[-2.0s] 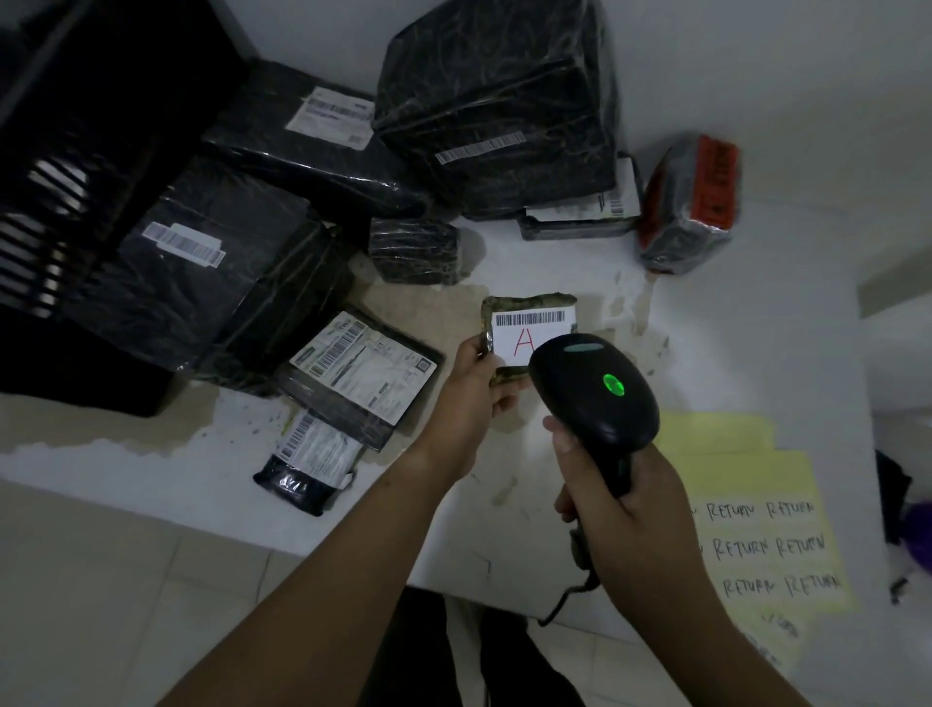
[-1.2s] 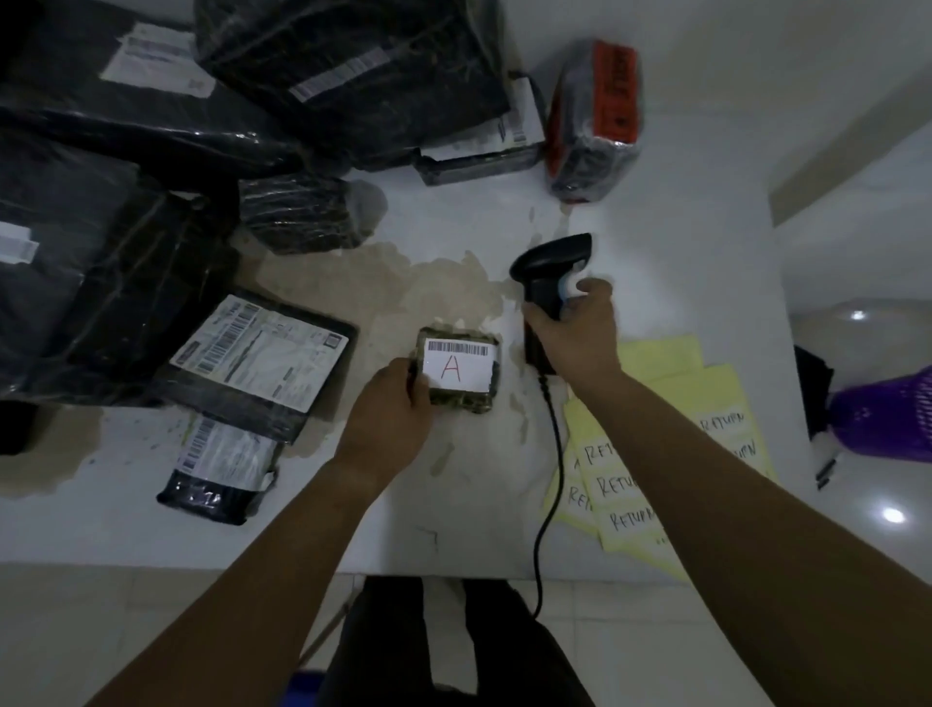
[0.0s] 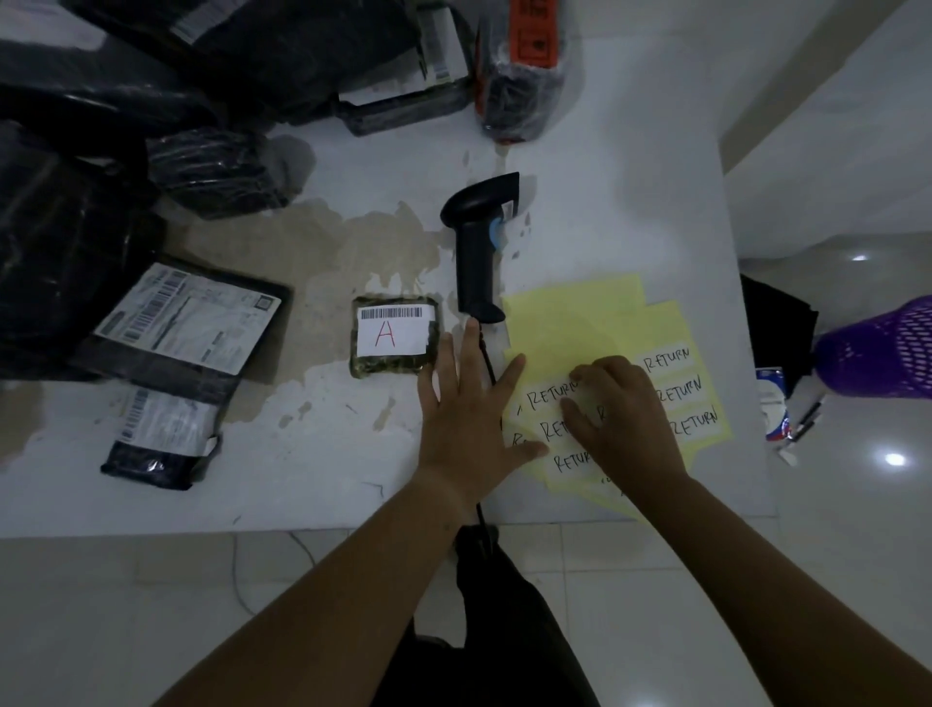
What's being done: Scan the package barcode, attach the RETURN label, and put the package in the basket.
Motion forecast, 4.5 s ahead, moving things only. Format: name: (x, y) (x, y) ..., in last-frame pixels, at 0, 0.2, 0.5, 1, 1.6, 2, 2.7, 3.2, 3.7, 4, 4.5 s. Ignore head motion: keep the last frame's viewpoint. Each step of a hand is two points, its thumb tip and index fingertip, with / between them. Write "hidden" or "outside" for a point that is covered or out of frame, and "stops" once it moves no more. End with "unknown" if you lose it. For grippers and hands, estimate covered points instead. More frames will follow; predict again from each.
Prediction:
white RETURN label: (550, 394) (550, 394) (550, 394) (550, 394) (550, 394) (551, 395) (556, 386) (474, 354) (390, 340) stops
left hand: (548, 442)/(519, 352) (548, 443)/(517, 353) (549, 443)/(516, 351) (549, 442)/(518, 350) (549, 442)/(518, 350) (549, 441)/(517, 349) (546, 442)/(516, 348) (396, 379)/(383, 350) (361, 330)/(356, 327) (365, 331)/(360, 329) (377, 329)/(354, 319)
right hand: (568, 402)/(578, 379) (569, 393)/(578, 382) (569, 398)/(578, 378) (580, 376)/(582, 382) (577, 379)/(579, 382) (577, 379)/(579, 378) (597, 377)/(586, 382) (500, 339)/(494, 350) (402, 333)/(411, 329) (406, 335)/(412, 329) (398, 328)/(429, 311)

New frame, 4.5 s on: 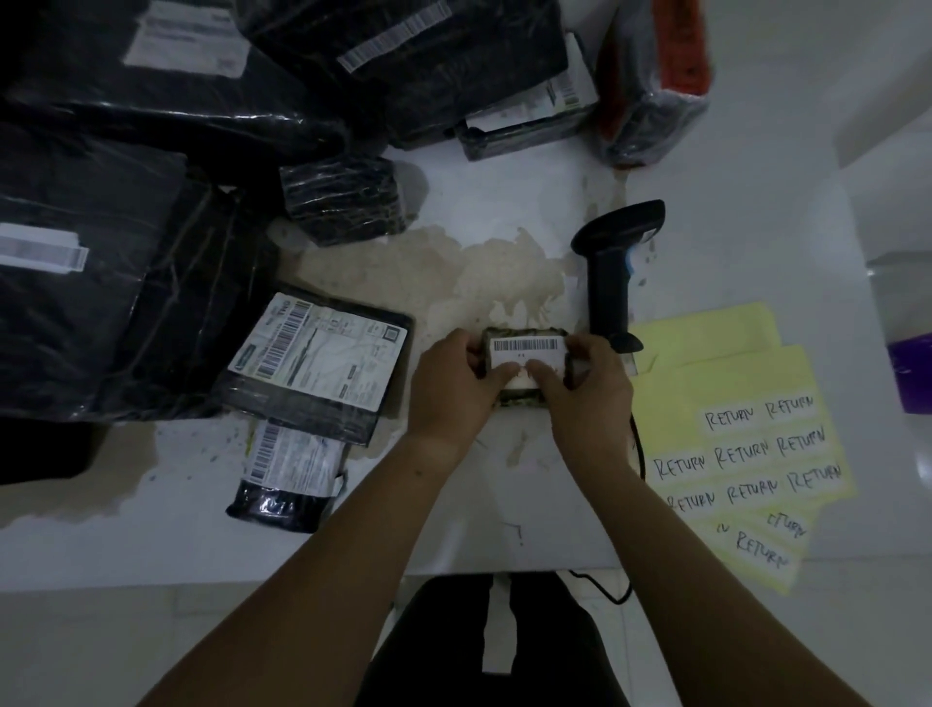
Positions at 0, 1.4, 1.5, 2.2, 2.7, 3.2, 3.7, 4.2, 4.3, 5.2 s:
black barcode scanner: (610, 268) (610, 268) (610, 268) (610, 268) (610, 268) (610, 268) (610, 268) (615, 278) (630, 283) (611, 393)
small olive package marked A: (526, 364) outside outside outside outside stops
flat black package with large shipping label: (315, 363) (315, 363) (315, 363) (315, 363) (315, 363) (317, 364) (422, 345) (467, 339) (474, 333) (473, 344)
white RETURN label: (526, 373) outside outside outside outside outside outside hidden hidden hidden
left hand: (516, 361)/(490, 350) outside outside outside outside (262, 433)/(265, 439) (394, 379)/(382, 355) (426, 361)/(428, 332) (433, 356)/(434, 327) (433, 381)/(421, 340)
right hand: (536, 359)/(565, 340) outside outside outside outside (353, 406)/(397, 392) (495, 376)/(514, 370) (589, 297)/(618, 270) (614, 295)/(616, 286) (601, 451)/(576, 447)

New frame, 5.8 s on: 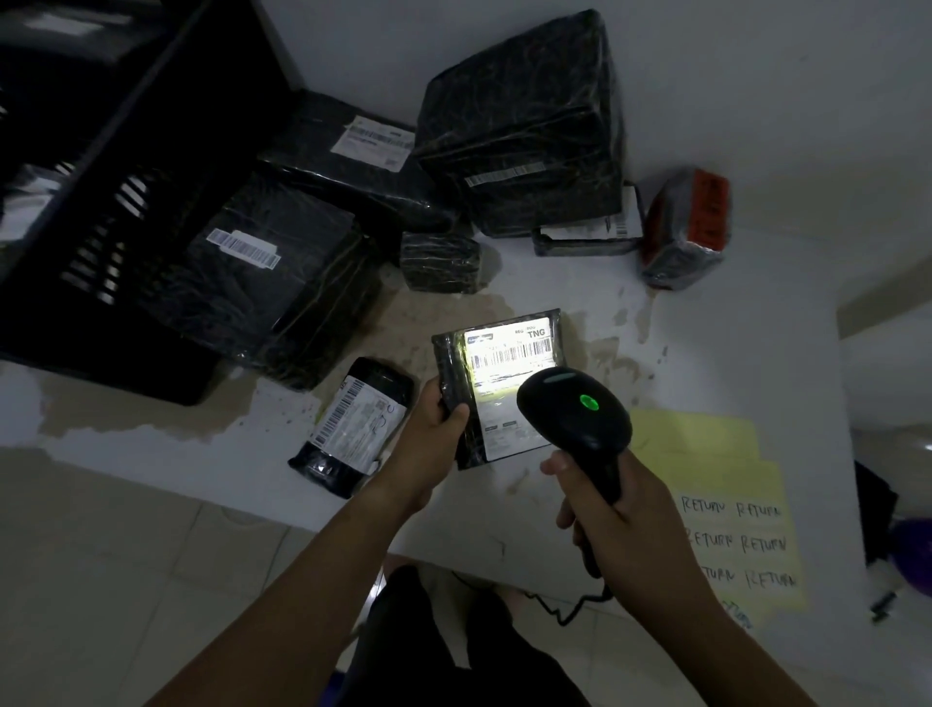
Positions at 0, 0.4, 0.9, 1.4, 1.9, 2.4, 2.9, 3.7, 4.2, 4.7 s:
black barcode scanner: (584, 433) (575, 431) (574, 427) (571, 415) (574, 410) (578, 413) (577, 419) (621, 338) (610, 350) (607, 357)
flat black package with large shipping label: (499, 388) (502, 391) (499, 385) (497, 377) (498, 368) (494, 364) (486, 358) (508, 400) (511, 414) (508, 410)
left hand: (464, 402)/(465, 373) (465, 404)/(468, 373) (462, 403)/(465, 370) (460, 394)/(460, 361) (459, 385)/(463, 351) (455, 379)/(458, 346) (446, 377)/(454, 344) (466, 400)/(472, 377) (466, 413)/(467, 388) (593, 518)/(613, 499)
right hand: (558, 458)/(555, 470) (550, 451)/(548, 468) (547, 445)/(546, 461) (545, 436)/(546, 450) (546, 431)/(544, 443) (557, 437)/(545, 449) (556, 445)/(543, 452) (591, 361)/(621, 334) (585, 368)/(613, 352) (740, 528)/(749, 505)

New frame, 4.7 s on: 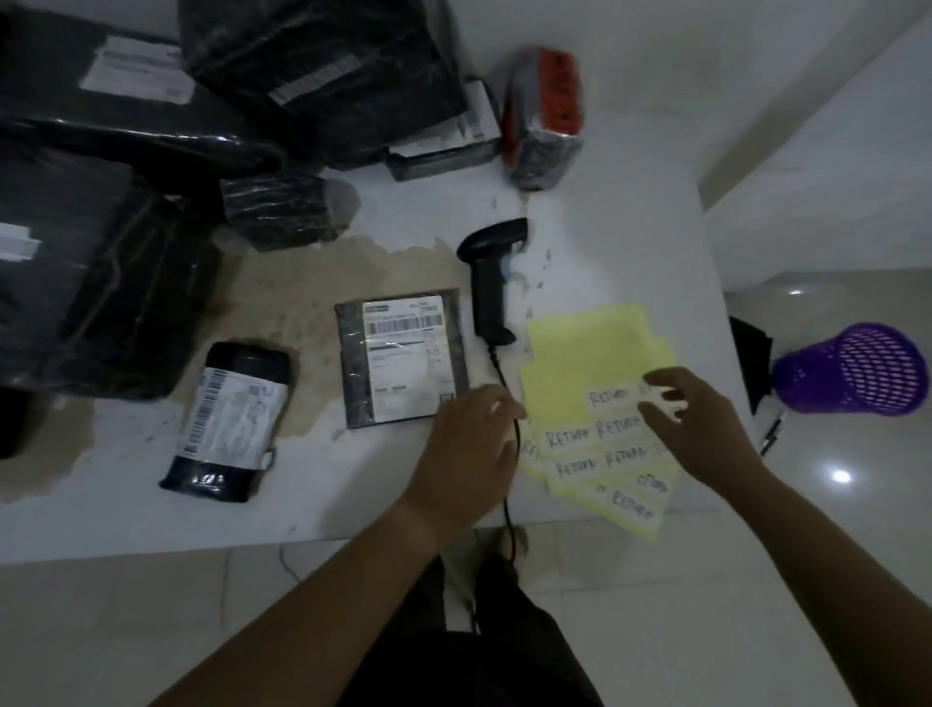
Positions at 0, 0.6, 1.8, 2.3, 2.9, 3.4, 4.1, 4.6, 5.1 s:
white RETURN label: (609, 396) (609, 396) (609, 396) (609, 396) (609, 395) (645, 386) (430, 357) (400, 346) (401, 353)
left hand: (505, 441)/(520, 416) (598, 455)/(571, 372) (597, 455)/(572, 369) (596, 454)/(571, 368) (597, 455)/(572, 369) (598, 455)/(571, 368) (406, 365)/(402, 376) (380, 347)/(375, 357) (383, 354)/(371, 365)
right hand: (642, 407)/(646, 383) (632, 397)/(634, 379) (629, 390)/(630, 381) (633, 385)/(634, 379) (637, 384)/(635, 383) (672, 375)/(661, 384) (455, 344)/(458, 358) (425, 330)/(427, 338) (421, 354)/(425, 347)

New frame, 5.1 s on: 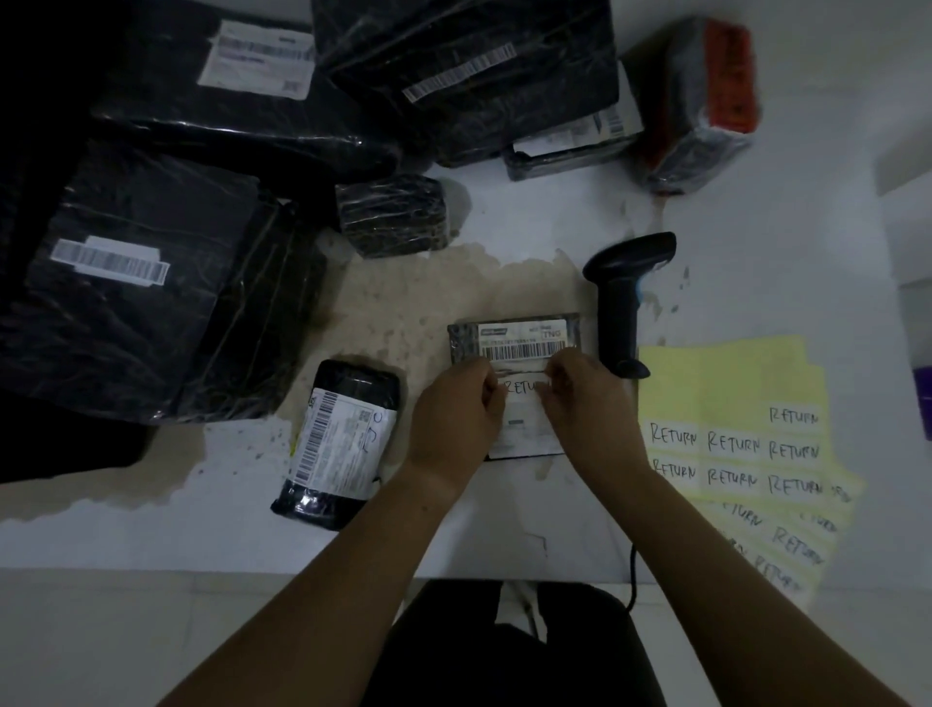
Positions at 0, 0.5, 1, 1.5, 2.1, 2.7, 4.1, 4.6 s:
flat black package with large shipping label: (518, 386) (517, 388) (521, 398) (559, 409) outside outside outside hidden
white RETURN label: (524, 386) (524, 387) (529, 396) (584, 412) outside outside hidden hidden
left hand: (500, 384)/(488, 396) (499, 379)/(465, 385) (496, 388)/(461, 376) (437, 390)/(448, 369) outside outside (322, 292)/(337, 299) (589, 314)/(597, 290)
right hand: (542, 387)/(549, 381) (534, 430)/(556, 380) (553, 407)/(599, 362) (634, 454)/(655, 357) outside outside (613, 290)/(649, 149) (680, 123)/(777, 98)

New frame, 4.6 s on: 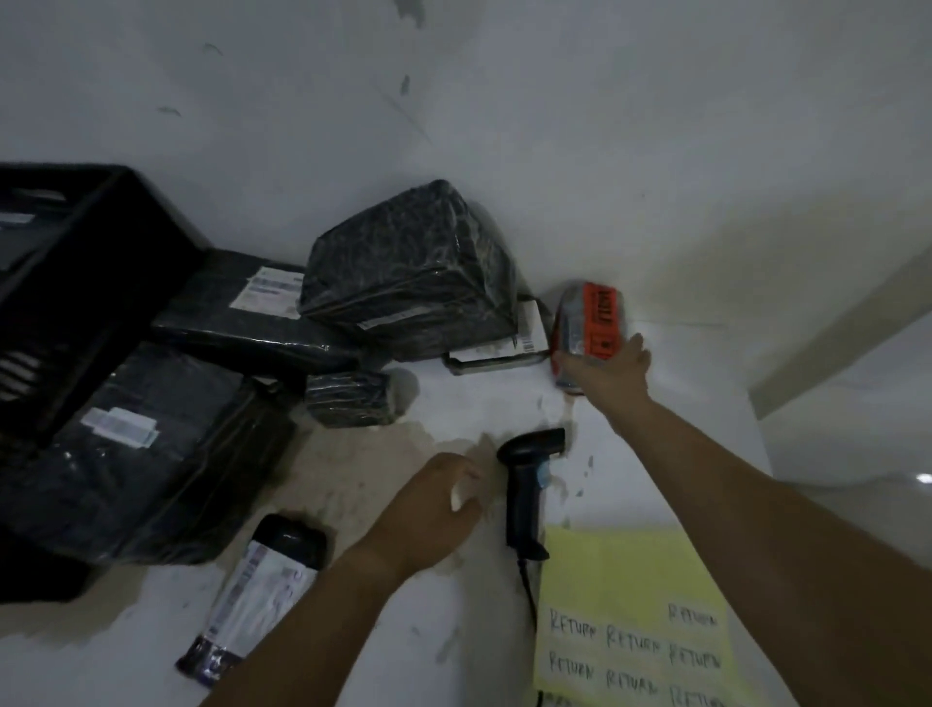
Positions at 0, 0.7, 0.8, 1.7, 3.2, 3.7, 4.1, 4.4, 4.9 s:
black barcode scanner: (526, 485) (526, 485) (526, 485) (525, 477) (320, 654) (536, 476) (547, 443) (540, 450) (540, 450)
gray package with orange fragile tape: (588, 335) (529, 426) (495, 458) (400, 509) (400, 501) (416, 524) (428, 553) stops
left hand: (473, 496)/(482, 476) (498, 426)/(489, 422) (479, 451)/(467, 446) (329, 459)/(355, 478) (355, 456)/(379, 488) (371, 468)/(388, 516) (385, 460)/(392, 502) (375, 496)/(356, 494) (647, 684)/(653, 605)
right hand: (553, 354)/(633, 339) (557, 450)/(547, 442) (512, 488)/(523, 467) (496, 515)/(534, 484) outside/(303, 678) (518, 509)/(539, 473) (519, 470)/(557, 450) (581, 494)/(612, 468) (703, 642)/(697, 603)

